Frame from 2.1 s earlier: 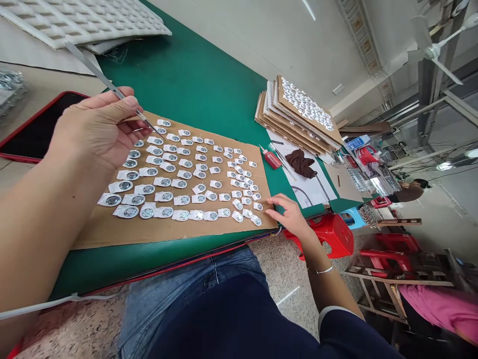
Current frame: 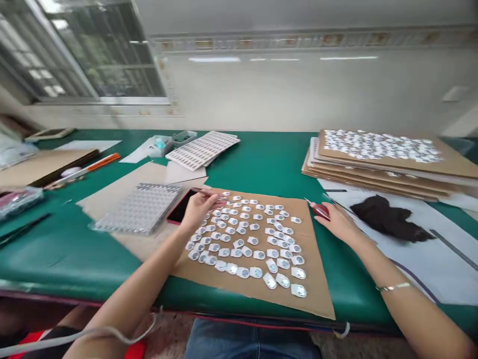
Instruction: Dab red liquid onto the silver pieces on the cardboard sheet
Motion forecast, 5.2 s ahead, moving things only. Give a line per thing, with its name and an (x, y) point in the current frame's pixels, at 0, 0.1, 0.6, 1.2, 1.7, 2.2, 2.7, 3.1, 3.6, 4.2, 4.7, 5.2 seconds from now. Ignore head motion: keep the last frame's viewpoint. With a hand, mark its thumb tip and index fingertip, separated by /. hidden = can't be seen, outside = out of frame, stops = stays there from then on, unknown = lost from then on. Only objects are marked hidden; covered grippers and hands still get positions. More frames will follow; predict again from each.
metal tweezers: (211, 195) (214, 192) (282, 201) (291, 192) (289, 205) (291, 218) (289, 219) (289, 219) (296, 231) (298, 236) stops
squeeze bottle of red liquid: (320, 210) (317, 207) (324, 206) (341, 191) (344, 182) (328, 183) (334, 181) (334, 181) (321, 187) (308, 192) stops
left hand: (222, 193)/(222, 195) (230, 190)/(230, 190) (296, 202)/(295, 199) (297, 197)/(298, 203) (300, 206)/(301, 206) (297, 216)/(299, 216) (296, 216)/(298, 216) (295, 216)/(298, 217) (297, 223)/(299, 228) (294, 227)/(298, 232) stops
right hand: (318, 216)/(323, 205) (317, 215)/(320, 203) (319, 214)/(321, 203) (333, 197)/(341, 191) (354, 182)/(342, 185) (334, 174)/(323, 184) (339, 176)/(328, 182) (341, 175)/(330, 181) (313, 187)/(313, 191) (299, 196)/(303, 201) stops

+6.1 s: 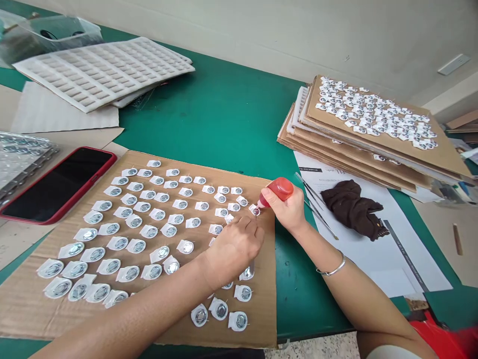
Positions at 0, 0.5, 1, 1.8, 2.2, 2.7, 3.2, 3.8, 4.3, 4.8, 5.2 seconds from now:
metal tweezers: (252, 246) (252, 247) (251, 247) (245, 248) (244, 229) (242, 201) (245, 195) (244, 188) stops
squeeze bottle of red liquid: (276, 191) (277, 192) (278, 191) (280, 192) (283, 194) (282, 198) (279, 201) (294, 211) (291, 210) (289, 210) (288, 214)
left hand: (247, 235)/(252, 241) (246, 235)/(252, 241) (247, 235)/(252, 241) (244, 232)/(251, 239) (252, 222)/(255, 231) (255, 209)/(254, 215) (252, 208)/(255, 211) (255, 208)/(253, 207) stops
right hand: (263, 189)/(266, 200) (263, 190)/(266, 200) (265, 188)/(267, 199) (265, 190)/(269, 199) (266, 194)/(271, 199) (265, 199)/(272, 203) (260, 205)/(272, 203) (277, 208)/(282, 205) (275, 207)/(280, 204) (272, 209)/(278, 205) (270, 213)/(275, 208)

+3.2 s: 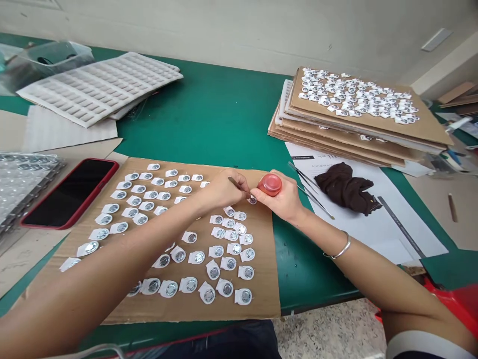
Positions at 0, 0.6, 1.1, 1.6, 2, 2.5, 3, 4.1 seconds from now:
squeeze bottle of red liquid: (270, 185) (284, 194) (282, 194) (281, 194) (279, 197) stops
right hand: (252, 191)/(263, 189) (269, 193)/(274, 190) (267, 193)/(272, 190) (265, 195)/(270, 191) (263, 198)/(267, 193) stops

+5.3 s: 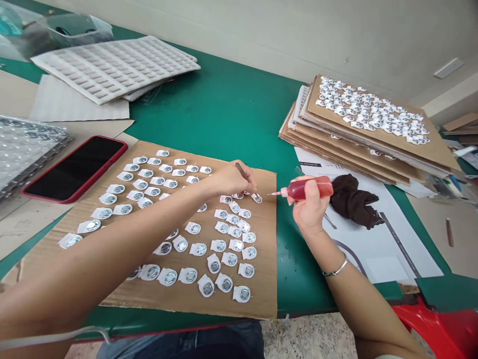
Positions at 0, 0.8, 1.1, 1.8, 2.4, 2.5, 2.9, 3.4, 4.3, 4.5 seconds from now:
metal tweezers: (243, 175) (229, 211) (229, 211) (232, 238) (241, 249) (242, 250) (242, 247) (242, 248) (241, 248) (237, 248)
squeeze bottle of red liquid: (308, 188) (307, 178) (306, 180) (274, 192) (264, 196) (265, 197) (264, 195) (265, 195) (268, 193) (269, 193)
left hand: (256, 192)/(254, 191) (241, 215)/(241, 219) (242, 214)/(241, 219) (236, 227)/(239, 235) (240, 239)/(242, 245) (240, 240)/(242, 246) (239, 238)/(242, 245) (239, 238)/(243, 247) (236, 237)/(241, 244) (235, 237)/(239, 243)
right hand: (309, 180)/(299, 184) (310, 164)/(298, 171) (310, 167)/(299, 173) (260, 191)/(263, 190) (247, 200)/(253, 197) (247, 199)/(253, 197) (247, 199)/(253, 197) (247, 197)/(253, 198) (251, 194)/(258, 196) (251, 195)/(259, 196)

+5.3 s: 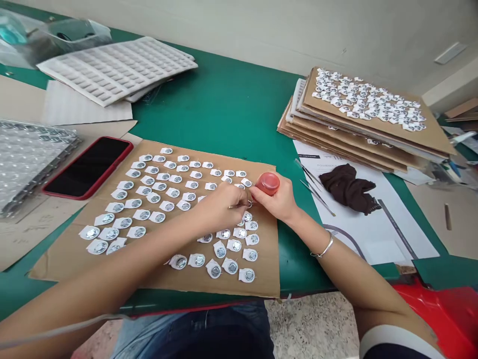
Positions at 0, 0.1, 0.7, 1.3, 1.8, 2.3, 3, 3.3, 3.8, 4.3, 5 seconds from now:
metal tweezers: (238, 205) (239, 198) (231, 189) (232, 190) (232, 189) (232, 189) (232, 188) (232, 189) (232, 188) (232, 188) (223, 194)
squeeze bottle of red liquid: (267, 183) (266, 183) (281, 202) (278, 201) (276, 204) (276, 205) (277, 204) (276, 204) (273, 204) (272, 204) (318, 174)
left hand: (242, 206)/(241, 216) (242, 203)/(240, 212) (244, 202)/(244, 203) stops
right hand: (248, 189)/(258, 187) (247, 190)/(257, 187) (265, 202)/(271, 195) (263, 201)/(268, 196) (261, 204)/(266, 197) (260, 205)/(266, 198) (260, 205)/(265, 198) (260, 205)/(265, 199) (257, 205)/(262, 200) (256, 203)/(261, 197) (333, 159)/(311, 164)

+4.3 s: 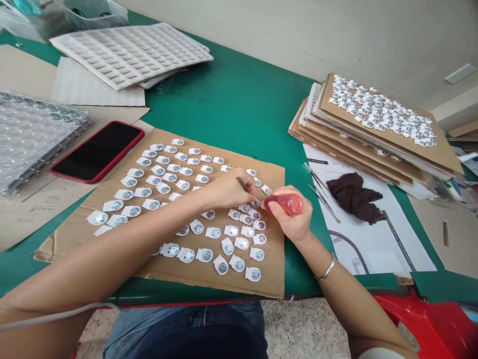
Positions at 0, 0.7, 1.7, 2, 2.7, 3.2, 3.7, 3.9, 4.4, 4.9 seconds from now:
metal tweezers: (244, 185) (238, 190) (238, 222) (236, 222) (247, 253) stops
squeeze bottle of red liquid: (285, 204) (336, 179) (321, 193) (319, 191) (282, 197) (278, 198) (279, 198) stops
left hand: (254, 199)/(254, 201) (258, 199)/(257, 200) (249, 222)/(252, 225) (248, 221)/(251, 226) (250, 239)/(250, 244) (250, 241)/(250, 247) (251, 240)/(250, 245) stops
right hand: (269, 203)/(274, 197) (354, 165)/(328, 169) (327, 179)/(314, 183) (325, 179)/(314, 184) (266, 196)/(273, 194) (262, 198)/(271, 195) (263, 197)/(272, 194) stops

